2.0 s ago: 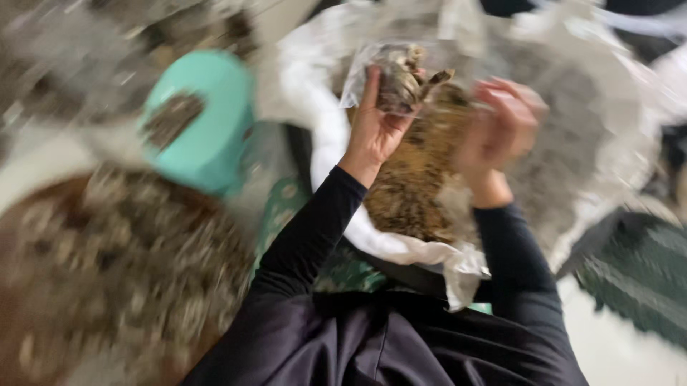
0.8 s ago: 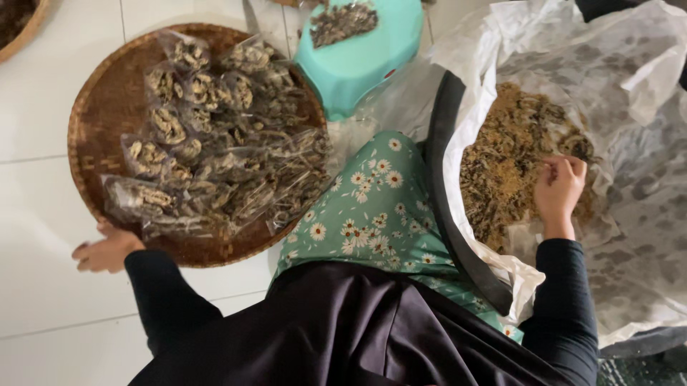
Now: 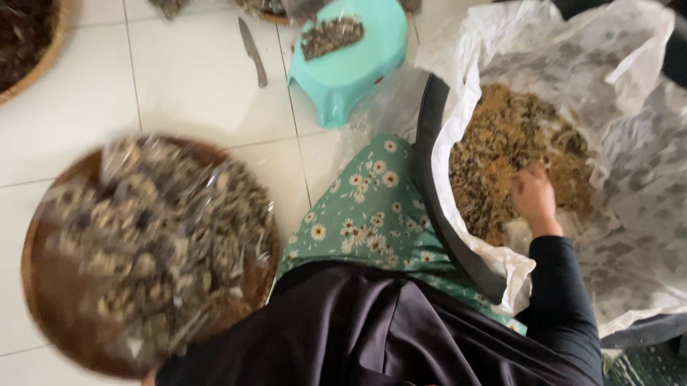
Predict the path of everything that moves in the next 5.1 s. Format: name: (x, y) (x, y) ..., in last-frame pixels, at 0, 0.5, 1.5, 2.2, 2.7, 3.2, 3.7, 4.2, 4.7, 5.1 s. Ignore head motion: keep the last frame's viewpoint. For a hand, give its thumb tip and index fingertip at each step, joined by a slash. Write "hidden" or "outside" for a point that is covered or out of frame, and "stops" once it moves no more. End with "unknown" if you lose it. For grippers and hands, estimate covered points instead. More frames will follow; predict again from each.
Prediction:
round woven tray of herb packets: (150, 257) (120, 335) (138, 311) hidden hidden hidden hidden hidden hidden hidden
stack of empty clear plastic bags: hidden hidden hidden hidden hidden hidden hidden (312, 64) (650, 214) (602, 241)
left hand: (135, 311)/(107, 331) (80, 323)/(50, 343) (213, 292)/(200, 281) (306, 174)/(303, 141) (321, 149)/(272, 138) (310, 160)/(252, 148) (323, 150)/(280, 144) (275, 77)/(263, 71) (552, 182)/(531, 157) (510, 245)/(554, 235)
right hand: (513, 180)/(511, 176) (494, 183)/(492, 177) (499, 185)/(502, 178) (570, 185)/(578, 177) (582, 195)/(593, 187) (594, 199)/(606, 193) (588, 200)/(600, 197) (620, 200)/(628, 197) (685, 245)/outside (681, 237)/(683, 236)

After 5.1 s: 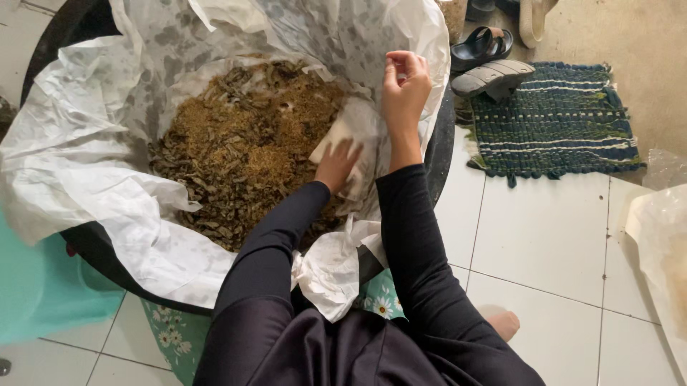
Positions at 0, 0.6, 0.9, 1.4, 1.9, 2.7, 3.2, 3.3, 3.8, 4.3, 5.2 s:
single clear plastic bag: hidden hidden (258, 73) (257, 93) (345, 92) (231, 112) (216, 109) (219, 107) (220, 105) (221, 103) (218, 94)
left hand: (352, 174)/(359, 134) (367, 154)/(351, 152) (272, 68)/(266, 66) (284, 116)/(254, 81) (338, 134)/(320, 103) (146, 112)/(177, 122) (128, 120)/(164, 134) (130, 121)/(166, 134) (132, 122)/(173, 135) (141, 122)/(181, 134) (156, 127)/(208, 127)
right hand: (391, 59)/(390, 57) (375, 62)/(375, 59) (308, 92)/(298, 81) (298, 113)/(287, 87) (334, 73)/(349, 35) (284, 64)/(272, 51) (296, 79)/(292, 65) (298, 73)/(298, 61) (281, 93)/(296, 77) (248, 106)/(254, 94) (173, 62)/(145, 29)

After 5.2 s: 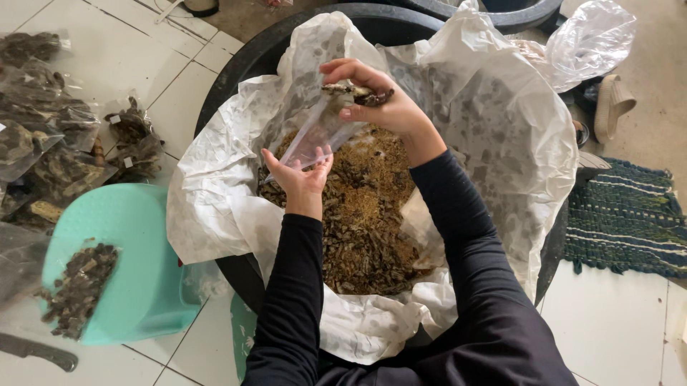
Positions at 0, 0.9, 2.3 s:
single clear plastic bag: (320, 131) (305, 131) (311, 130)
handful of dried herb pieces: (360, 94) hidden (373, 86)
left hand: (263, 152)/(298, 156) (246, 164)/(275, 142) (249, 154)/(277, 127)
right hand: (340, 116)/(330, 86) (343, 68)/(349, 73) (367, 94)/(378, 80)

